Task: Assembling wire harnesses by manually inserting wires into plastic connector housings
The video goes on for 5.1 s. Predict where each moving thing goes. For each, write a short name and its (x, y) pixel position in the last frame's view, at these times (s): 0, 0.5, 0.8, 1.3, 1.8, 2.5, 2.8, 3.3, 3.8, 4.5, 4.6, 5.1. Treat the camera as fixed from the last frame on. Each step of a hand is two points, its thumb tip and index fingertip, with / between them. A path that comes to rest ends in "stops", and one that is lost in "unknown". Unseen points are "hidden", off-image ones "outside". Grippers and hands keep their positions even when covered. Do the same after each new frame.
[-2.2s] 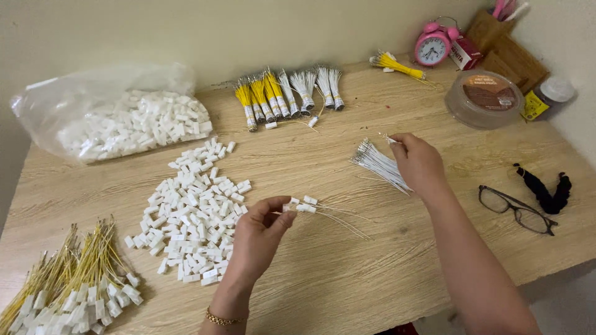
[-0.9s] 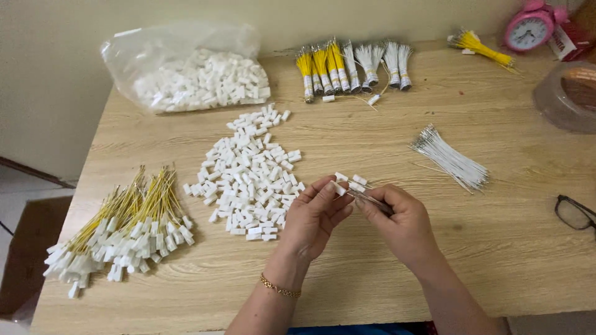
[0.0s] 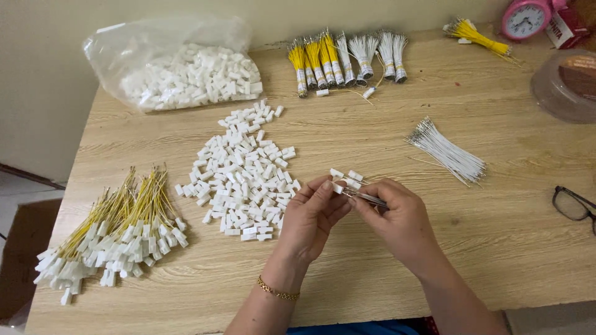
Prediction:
small bunch of white wires: (367, 198) (370, 193) (366, 193) (373, 184) (382, 179) (374, 183) (376, 188) (378, 194) (372, 195) (372, 196) (372, 196) (406, 188)
white plastic connector housing: (337, 188) (343, 189) (346, 188) (350, 179) (378, 163) stops
white plastic connector housing: hidden hidden hidden hidden hidden hidden hidden (344, 184) (341, 183) (350, 188) (352, 189) (346, 197)
left hand: (328, 184)/(330, 180) (335, 186)/(335, 181) (340, 184)/(339, 181) (315, 163)/(309, 148) (292, 158)/(291, 159) (344, 183)/(347, 172) (353, 184)/(359, 179) (335, 180)/(341, 175) (332, 174)/(334, 184) (344, 175)/(341, 189) (347, 176)/(343, 190) (364, 181)/(346, 180)
right hand: (353, 201)/(357, 197) (355, 196)/(357, 193) (356, 196)/(358, 193) (369, 184)/(367, 182) (378, 176)/(374, 169) (360, 190)/(360, 187) (359, 188)/(358, 187) (366, 193)/(363, 190) (358, 197)/(361, 196) (362, 197)/(360, 192) (363, 198)/(362, 194) (397, 179)/(389, 180)

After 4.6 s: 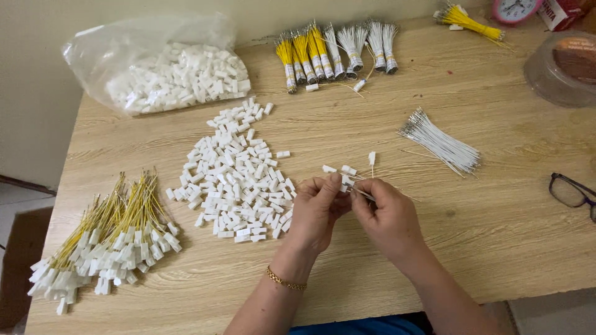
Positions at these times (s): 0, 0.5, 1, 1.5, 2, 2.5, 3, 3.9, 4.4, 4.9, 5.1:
small bunch of white wires: (364, 194) (399, 184) (371, 184) (355, 190) (359, 190) (365, 197) (358, 198) (365, 188) (365, 192) stops
white plastic connector housing: (344, 187) (339, 194) (334, 201) stops
left hand: (339, 173)/(336, 188) (357, 177)/(339, 177) (286, 156)/(282, 154) (336, 184)/(339, 176) (335, 186)/(339, 188) (329, 186)/(331, 180) (335, 185)/(333, 184) (297, 188)/(292, 176) (298, 198)/(299, 191) (294, 203)/(300, 199) (306, 207)/(301, 198)
right hand: (355, 195)/(354, 191) (390, 174)/(382, 176) (366, 179)/(364, 180) (344, 191)/(342, 191) (349, 192)/(348, 193) (348, 198)/(350, 193) (346, 197)/(343, 193) (361, 186)/(356, 186) (362, 190)/(360, 190) (346, 199)/(345, 193) (345, 196)/(343, 191)

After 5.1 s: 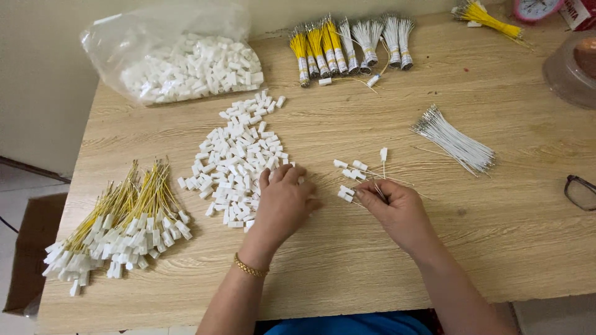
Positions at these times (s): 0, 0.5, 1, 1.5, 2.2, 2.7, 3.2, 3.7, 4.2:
small bunch of white wires: (379, 191) (379, 190) (374, 196) (367, 193) (366, 200) (365, 203) (366, 206) (356, 215) (350, 203)
white plastic connector housing: hidden hidden (338, 181) (342, 185) (346, 192) (347, 193) (347, 195) (335, 207) (336, 198)
left hand: (317, 201)/(312, 193) (322, 180)/(318, 175) (327, 174)/(329, 179) (331, 178)/(331, 183) (337, 183)/(337, 189) (337, 184)/(338, 190) (335, 188)/(335, 193) (327, 200)/(331, 199) (327, 190)/(331, 190)
right hand: (358, 191)/(356, 187) (358, 191)/(357, 191) (354, 194)/(356, 197) (351, 194)/(355, 193) (355, 198)/(355, 201) (356, 199)/(357, 203) (355, 204)/(358, 209) (345, 218)/(349, 213) (344, 204)/(344, 202)

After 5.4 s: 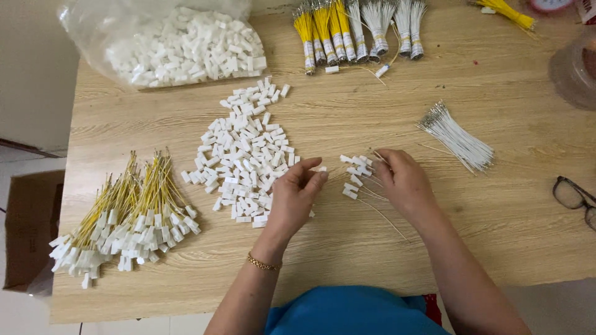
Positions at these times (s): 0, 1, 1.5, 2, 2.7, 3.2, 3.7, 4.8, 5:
small bunch of white wires: (383, 160) (357, 122) (344, 177) (342, 177) (342, 169) (346, 179) (343, 176) (350, 140) (351, 157)
white plastic connector housing: (349, 194) (332, 132) stops
white plastic connector housing: (351, 187) (326, 127) hidden hidden hidden hidden hidden hidden hidden
white plastic connector housing: (321, 169) (303, 169) (324, 175) (323, 179) (323, 183) (314, 173) (319, 174) (319, 137) (319, 139)
bunch of white wires with connectors: (356, 165) (329, 109) stops
left hand: (326, 176)/(322, 164) (301, 169)/(301, 158) (318, 175)/(320, 168) (315, 173)/(318, 173) (315, 172)/(320, 175) (301, 168)/(306, 162) (308, 170)/(310, 166) (296, 157)/(291, 154) (302, 167)/(293, 161)
right hand: (379, 167)/(375, 159) (347, 127)/(349, 123) (336, 176)/(331, 175) (333, 176)/(328, 175) (333, 170)/(331, 168) (333, 179)/(334, 179) (332, 177)/(332, 178) (344, 141)/(337, 134) (344, 156)/(340, 146)

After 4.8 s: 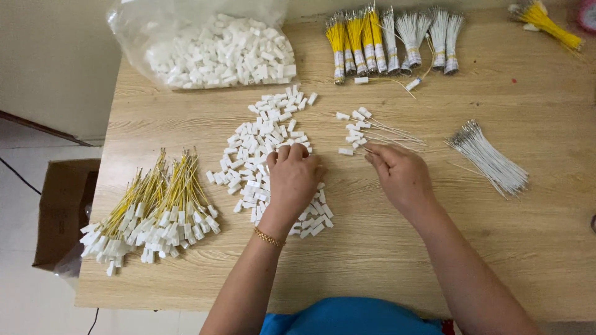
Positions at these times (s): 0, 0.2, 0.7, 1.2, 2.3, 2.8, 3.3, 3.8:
small bunch of white wires: (377, 156) (378, 174) (368, 187) (366, 193) (363, 199) (361, 195) (361, 175) (395, 162)
white plastic connector housing: hidden hidden hidden (339, 188) (340, 193) (339, 190) (338, 174) (361, 160)
left hand: (320, 169)/(315, 165) (326, 179)/(317, 173) (320, 180)/(322, 174) (332, 178)/(347, 179) (330, 177)/(344, 184) (330, 176)/(339, 184) (325, 171)/(326, 172) (313, 175)/(312, 169)
right hand: (372, 158)/(365, 150) (370, 173)/(368, 162) (357, 187)/(356, 182) (356, 191)/(357, 190) (353, 195)/(353, 195) (353, 194)/(356, 193) (353, 175)/(356, 176) (440, 160)/(445, 152)

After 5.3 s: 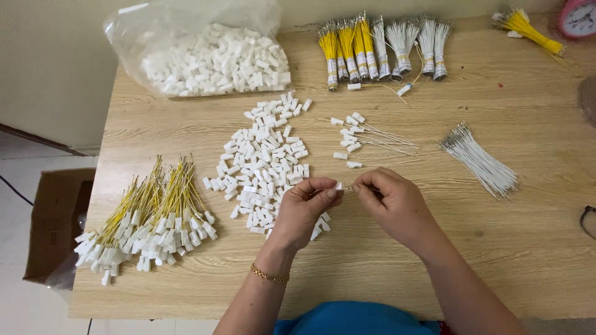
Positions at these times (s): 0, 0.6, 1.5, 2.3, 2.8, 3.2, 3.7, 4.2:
white plastic connector housing: (337, 186) (336, 187) (336, 189) (343, 160) stops
single white wire: (368, 188) (364, 190) (360, 191) (374, 174) (380, 166) stops
left hand: (335, 190)/(333, 184) (337, 192)/(334, 180) (334, 192)/(334, 182) (335, 200)/(335, 189) (331, 210)/(327, 207) (316, 222)/(325, 207) (328, 224)/(327, 224) (319, 222)/(316, 214)
right hand: (358, 187)/(356, 186) (357, 191)/(356, 188) (351, 190)/(353, 193) (353, 163)/(359, 159) (459, 161)/(469, 161) (465, 156)/(470, 158) (474, 149)/(475, 139) (375, 192)/(374, 189)

